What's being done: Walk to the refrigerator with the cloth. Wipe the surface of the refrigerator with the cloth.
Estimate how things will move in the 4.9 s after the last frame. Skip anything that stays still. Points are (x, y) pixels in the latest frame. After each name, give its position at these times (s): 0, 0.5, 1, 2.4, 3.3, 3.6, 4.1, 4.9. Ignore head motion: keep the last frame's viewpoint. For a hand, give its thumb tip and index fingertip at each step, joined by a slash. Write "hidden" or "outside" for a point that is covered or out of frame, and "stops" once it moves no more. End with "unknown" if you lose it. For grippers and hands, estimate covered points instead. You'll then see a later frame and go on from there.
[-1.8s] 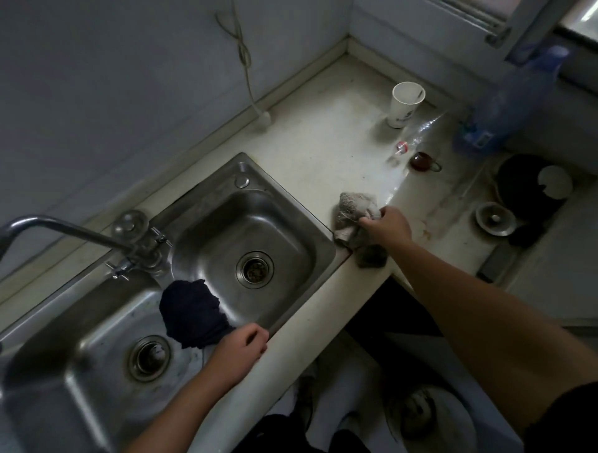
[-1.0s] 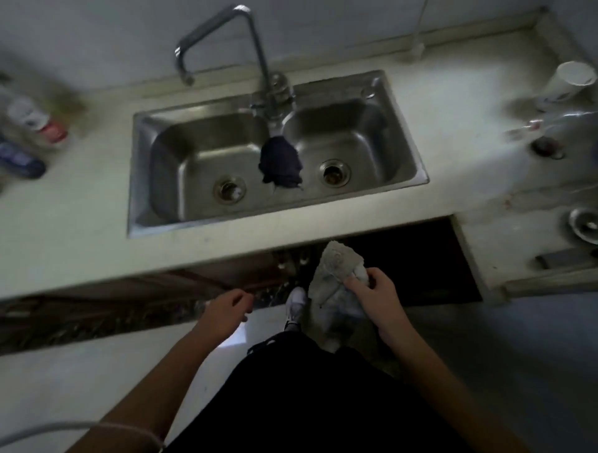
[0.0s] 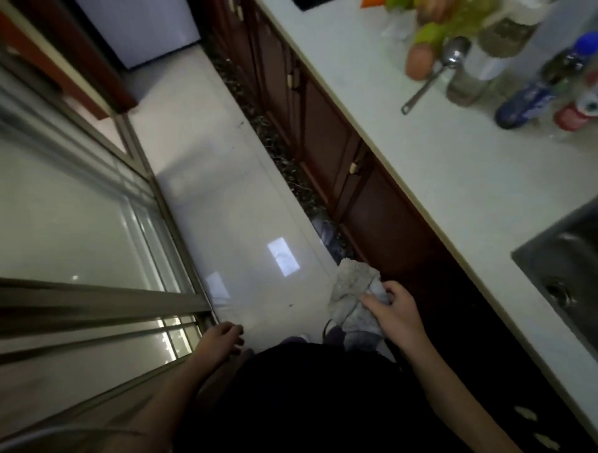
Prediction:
grey cleaning cloth: (357, 303) (288, 173) (229, 93) outside outside outside outside outside
left hand: (242, 331)/(241, 342) (197, 275)/(206, 282) (158, 180)/(165, 182) outside outside outside outside outside
right hand: (362, 298)/(369, 297) (287, 164)/(295, 163) (225, 84)/(234, 84) outside outside outside outside outside

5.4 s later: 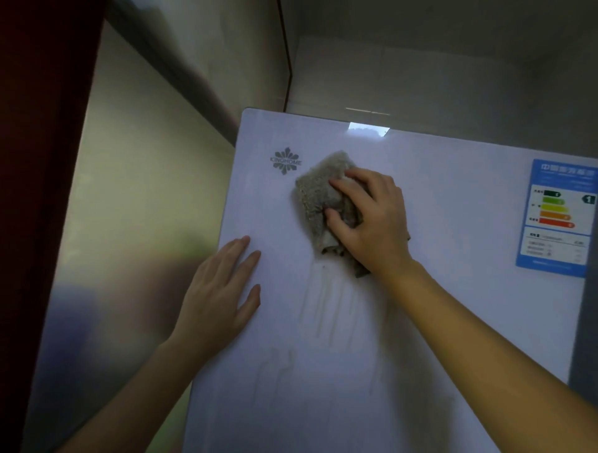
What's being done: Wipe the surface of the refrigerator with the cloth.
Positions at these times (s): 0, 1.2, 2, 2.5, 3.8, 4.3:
grey cleaning cloth: (329, 208) (328, 203) (361, 220) (388, 240) (452, 297) (497, 322)
left hand: (254, 284)/(251, 253) (248, 291)/(246, 260) (250, 292)/(245, 259) (279, 280)/(273, 250) (287, 287)/(278, 251) (285, 285)/(277, 250)
right hand: (330, 209)/(338, 182) (332, 202)/(340, 175) (369, 218)/(375, 191) (393, 238)/(401, 211) (458, 299)/(464, 267) (500, 321)/(512, 291)

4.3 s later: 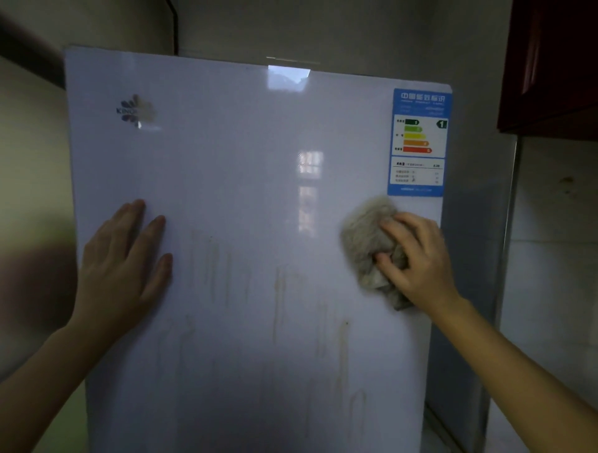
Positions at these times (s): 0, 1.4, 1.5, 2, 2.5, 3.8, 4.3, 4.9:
grey cleaning cloth: (376, 249) (322, 251) (296, 275) (248, 294) (229, 294) (207, 297) (202, 370) (268, 371)
left hand: (164, 253)/(152, 217) (165, 254)/(150, 218) (164, 253)/(151, 217) (165, 252)/(152, 217) (165, 253)/(152, 215) (128, 314)/(113, 277) (131, 317)/(115, 280) (170, 317)/(153, 279)
right hand: (378, 248)/(386, 219) (322, 249)/(330, 221) (300, 275)/(303, 248) (257, 293)/(255, 268) (238, 291)/(235, 266) (217, 292)/(212, 269) (212, 368)/(205, 349) (276, 372)/(268, 350)

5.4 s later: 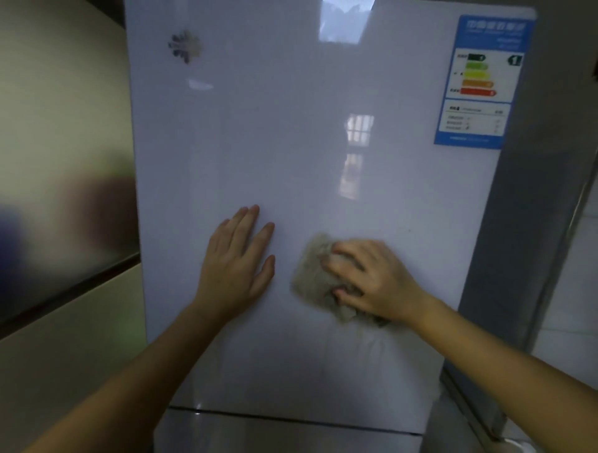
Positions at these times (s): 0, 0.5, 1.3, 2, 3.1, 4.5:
grey cleaning cloth: (326, 277) (363, 239) (393, 233) (415, 265) (329, 305) (246, 290)
left hand: (268, 252)/(263, 223) (269, 252)/(262, 221) (271, 252)/(263, 222) (273, 254)/(262, 221) (268, 255)/(263, 222) (179, 298)/(176, 266)
right hand: (334, 281)/(330, 254) (369, 241)/(375, 214) (396, 232)/(406, 205) (418, 266)/(429, 239) (335, 307)/(327, 282) (250, 290)/(251, 266)

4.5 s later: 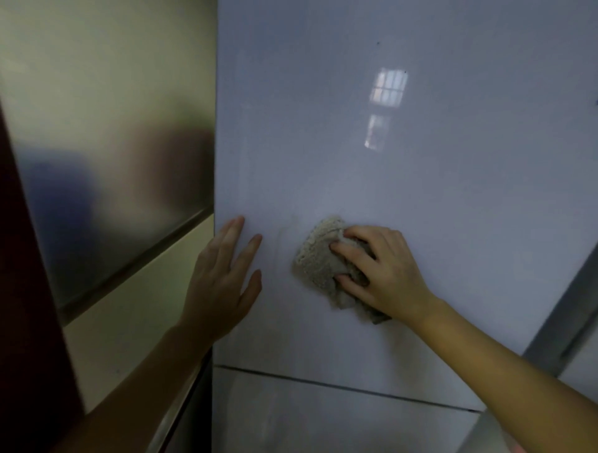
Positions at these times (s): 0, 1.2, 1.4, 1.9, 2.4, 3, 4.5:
grey cleaning cloth: (332, 265) (282, 279) (295, 266) (295, 312) (317, 356) (319, 355) (405, 383)
left hand: (256, 267)/(251, 233) (248, 306)/(242, 275) (244, 312)/(239, 281) (248, 320)/(241, 285) (261, 341)/(255, 308) (279, 349)/(271, 319) (328, 376)/(324, 349)
right hand: (336, 265)/(338, 239) (290, 277)/(283, 254) (303, 265)/(300, 241) (304, 313)/(299, 293) (324, 358)/(325, 340) (326, 358)/(328, 341) (411, 386)/(423, 370)

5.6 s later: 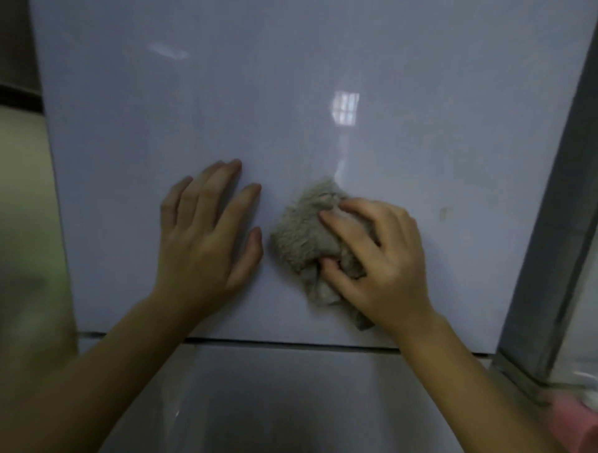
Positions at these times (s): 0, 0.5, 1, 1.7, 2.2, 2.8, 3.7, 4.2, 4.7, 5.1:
grey cleaning cloth: (317, 246) (325, 172) (425, 234) (412, 120) outside outside outside outside outside outside
left hand: (251, 222)/(243, 184) (240, 206)/(239, 163) (281, 186)/(284, 145) (273, 70)/(265, 38) outside outside outside outside outside outside
right hand: (330, 242)/(335, 206) (336, 169)/(343, 129) (431, 239)/(435, 202) (416, 125)/(430, 77) outside outside outside outside outside outside

